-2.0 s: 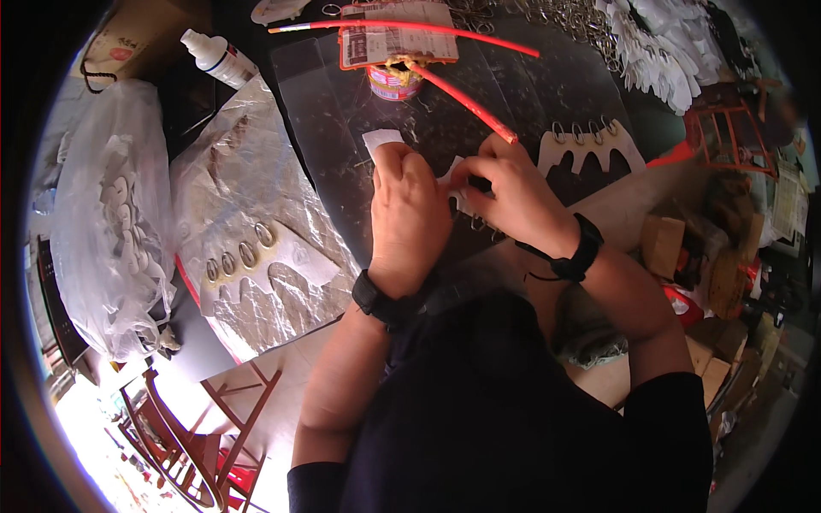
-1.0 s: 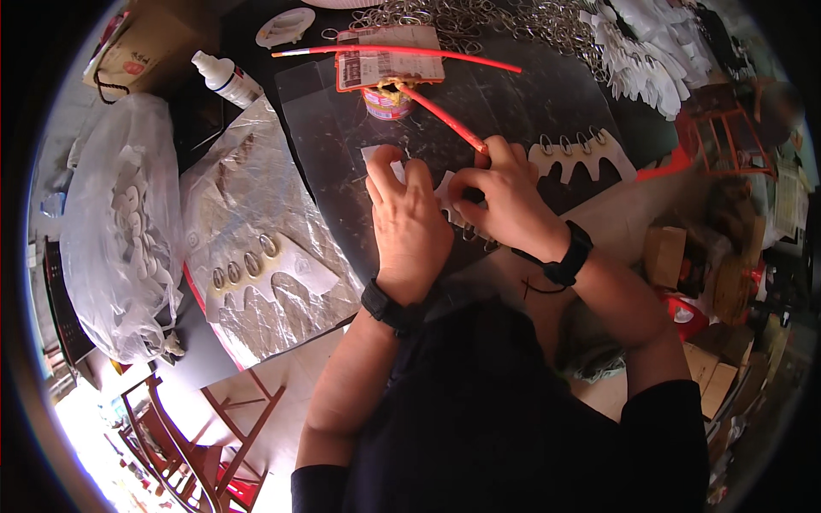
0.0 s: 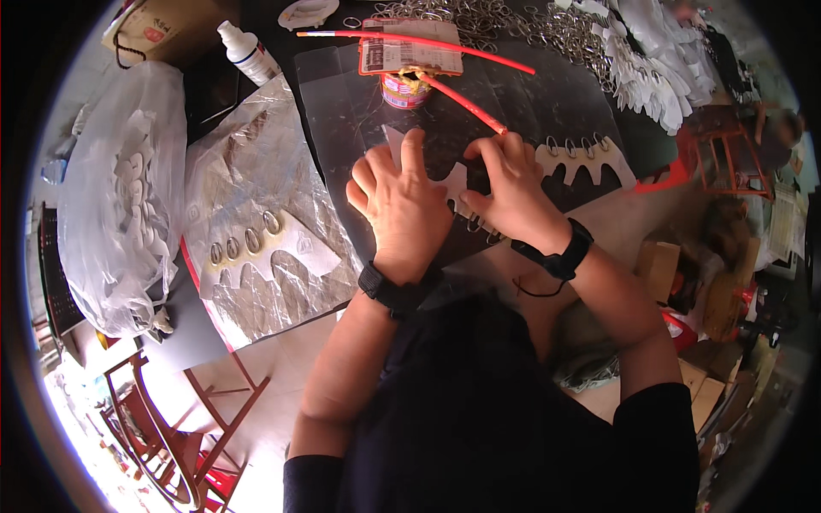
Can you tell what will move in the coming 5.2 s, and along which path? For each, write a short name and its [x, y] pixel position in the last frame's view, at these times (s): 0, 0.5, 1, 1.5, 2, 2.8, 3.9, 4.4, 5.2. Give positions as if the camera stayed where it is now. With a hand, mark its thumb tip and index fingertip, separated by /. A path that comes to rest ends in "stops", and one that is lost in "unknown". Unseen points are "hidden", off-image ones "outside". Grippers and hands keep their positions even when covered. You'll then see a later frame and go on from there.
white scalloped fabric piece with metal rings: [457, 199] [456, 200] [448, 221] [441, 230] [436, 227] [431, 228] [420, 222] stops
left hand: [429, 194]/[414, 135] [435, 188]/[401, 123] [435, 223]/[361, 156] [429, 223]/[389, 190] [422, 225]/[396, 186] [417, 225]/[396, 199] [412, 221]/[405, 206] [405, 222]/[403, 204] [401, 218]/[395, 201]
right hand: [470, 195]/[470, 158] [465, 200]/[453, 136] [470, 219]/[447, 156] [447, 231]/[424, 173] [446, 219]/[425, 173] [448, 228]/[421, 179] [441, 220]/[421, 177] [443, 217]/[429, 166] [441, 209]/[420, 162]

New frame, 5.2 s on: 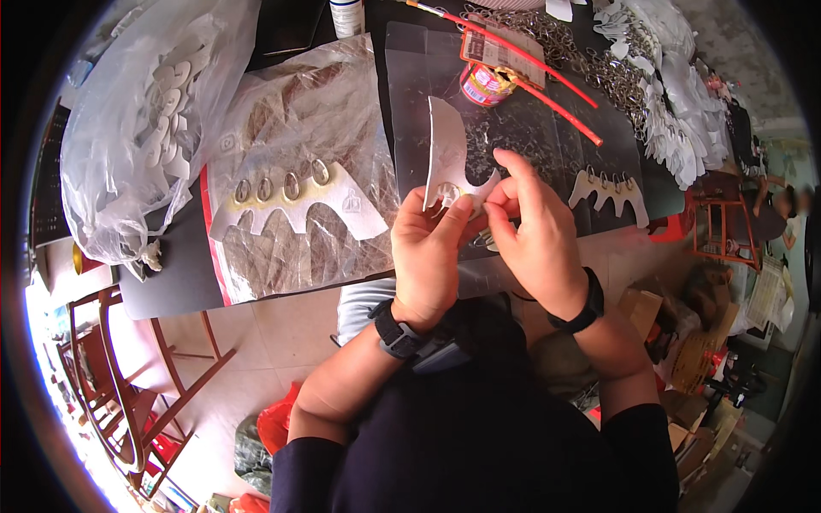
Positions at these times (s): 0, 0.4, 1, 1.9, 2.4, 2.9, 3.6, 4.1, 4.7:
left hand: [462, 200]/[459, 183] [457, 197]/[452, 189] [461, 197]/[457, 193] [460, 198]/[456, 194] [460, 197]/[453, 188] [461, 198]/[454, 186] [468, 196]/[460, 196] [467, 202]/[463, 196] [473, 217]/[461, 195]
right hand: [497, 202]/[498, 151] [486, 205]/[485, 167] [484, 209]/[491, 159] [483, 205]/[486, 159] [482, 206]/[483, 165] [481, 209]/[486, 160] [482, 197]/[489, 178] [479, 203]/[494, 187] [473, 210]/[474, 171]

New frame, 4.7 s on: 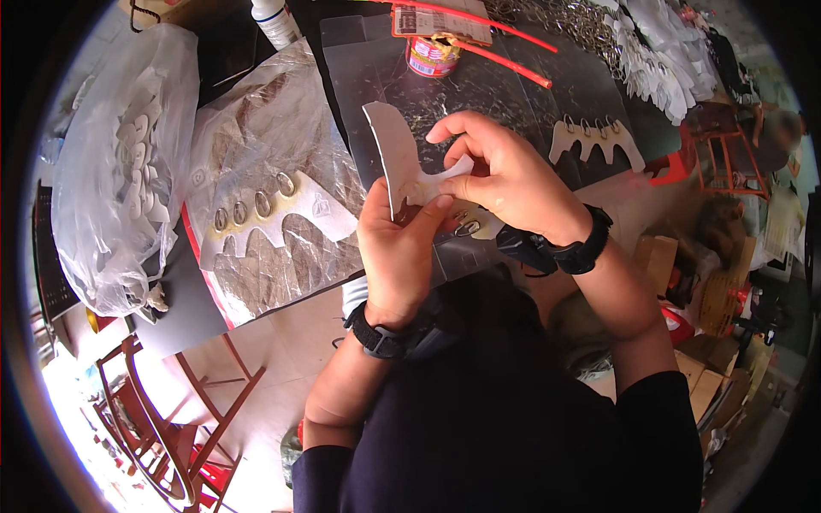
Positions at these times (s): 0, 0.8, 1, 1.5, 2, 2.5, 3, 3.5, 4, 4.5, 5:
white scalloped fabric piece with metal rings: [439, 189] [448, 189] [448, 188] [455, 197] [452, 193] [455, 188] [451, 180] [457, 194] [408, 228] [401, 211] [413, 212]
left hand: [442, 194]/[426, 174] [446, 193]/[434, 176] [444, 194]/[432, 178] [434, 191]/[434, 179] [430, 183]/[428, 175] [444, 187]/[429, 178] [437, 186]/[426, 174] [447, 224]/[442, 202] [283, 242]/[330, 170] [387, 246]/[377, 193] [398, 213]/[384, 188]
right hand: [443, 187]/[435, 146] [462, 205]/[441, 146] [463, 198]/[446, 144] [463, 200]/[437, 158] [466, 191]/[443, 148] [459, 184]/[441, 154] [459, 175]/[443, 142] [480, 176]/[471, 113] [435, 236]/[409, 190] [433, 209]/[414, 169] [435, 194]/[415, 168]

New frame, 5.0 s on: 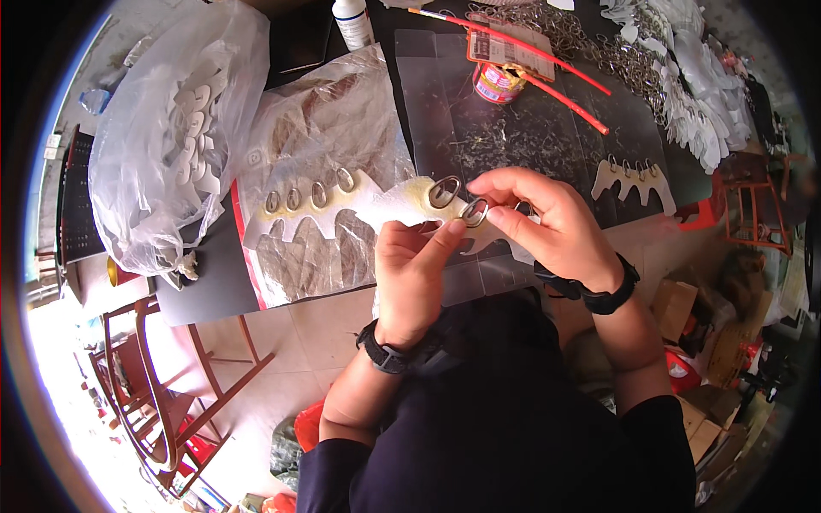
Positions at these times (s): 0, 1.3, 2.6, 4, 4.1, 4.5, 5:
white scalloped fabric piece with metal rings: [468, 226] [465, 229] [476, 242] [486, 212] [482, 211] [489, 218] [490, 218]
left hand: [454, 224]/[443, 200] [451, 221]/[440, 195] [459, 214]/[482, 222] [474, 223]/[471, 220] stops
right hand: [491, 213]/[476, 186] [483, 215]/[478, 208] [494, 225]/[488, 214] [495, 235]/[500, 225] [498, 231]/[502, 220] stops

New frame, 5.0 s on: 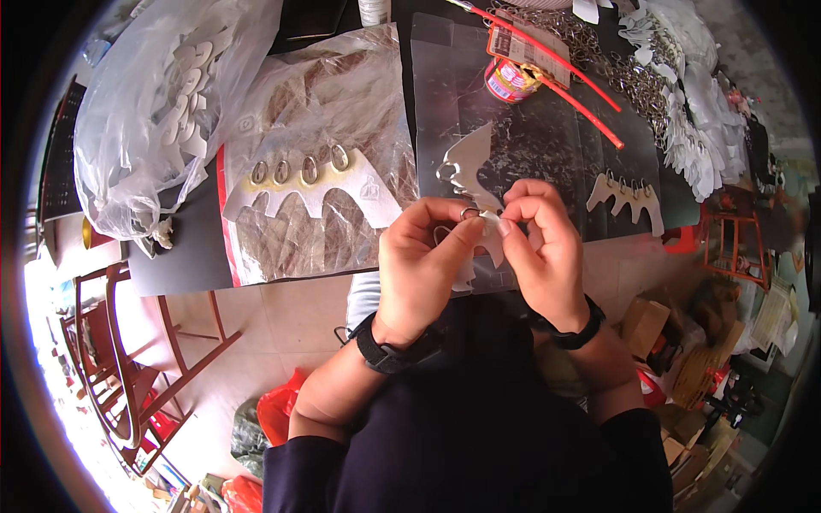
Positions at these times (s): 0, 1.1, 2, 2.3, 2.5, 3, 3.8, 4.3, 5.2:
white scalloped fabric piece with metal rings: [488, 215] [479, 207] [475, 234] [474, 217] [480, 217] [489, 211] [492, 207] [494, 209] [492, 218]
left hand: [476, 220]/[472, 213] [466, 227]/[458, 225] [464, 235]/[460, 223] [435, 197]/[420, 174] [467, 208]/[455, 197] [470, 210]/[461, 210] [472, 205]/[464, 198] [477, 199]/[476, 190] [474, 205]/[468, 203]
right hand: [495, 228]/[505, 219] [490, 214]/[500, 209] [499, 220]/[496, 211] [497, 211]/[506, 206] [491, 210]/[501, 206] [497, 203]/[503, 200] [504, 198]/[507, 196] [499, 201]/[508, 199] [508, 215]/[515, 209]

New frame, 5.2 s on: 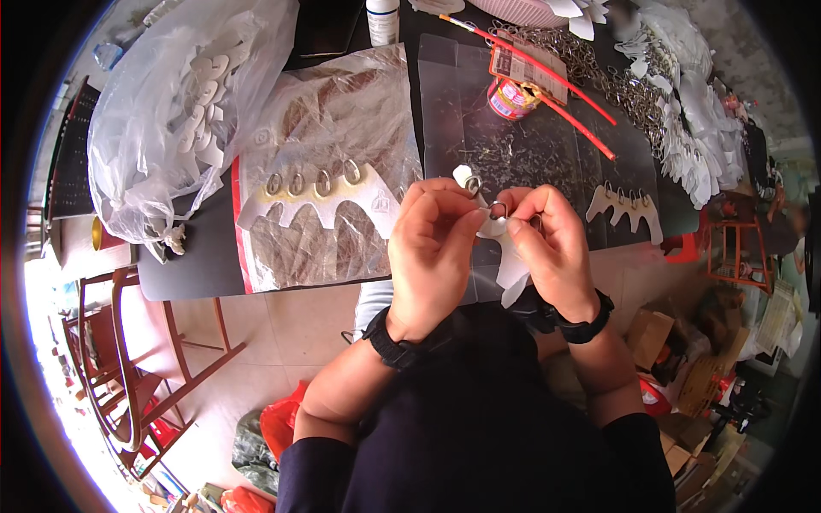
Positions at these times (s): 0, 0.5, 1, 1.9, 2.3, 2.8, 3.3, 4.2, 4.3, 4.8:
white scalloped fabric piece with metal rings: [495, 228] [498, 241] [499, 243] [493, 254] [487, 248] [488, 248] [486, 249] [480, 252] [478, 255] [486, 252]
left hand: [478, 216]/[473, 214] [477, 225]/[473, 222] [477, 227]/[472, 223] [473, 246]/[469, 202] [472, 233]/[454, 202] [471, 233]/[452, 205] [467, 232]/[448, 207] [463, 242]/[444, 214] [462, 242]/[444, 214] [479, 241]/[468, 210]
right hand: [510, 225]/[517, 219] [516, 240]/[521, 233] [515, 242]/[522, 235] [511, 248]/[517, 244] [509, 239]/[527, 229] [509, 240]/[518, 229] [510, 245]/[505, 223] [501, 236]/[505, 239] [503, 238]/[500, 238] [491, 245]/[483, 217]

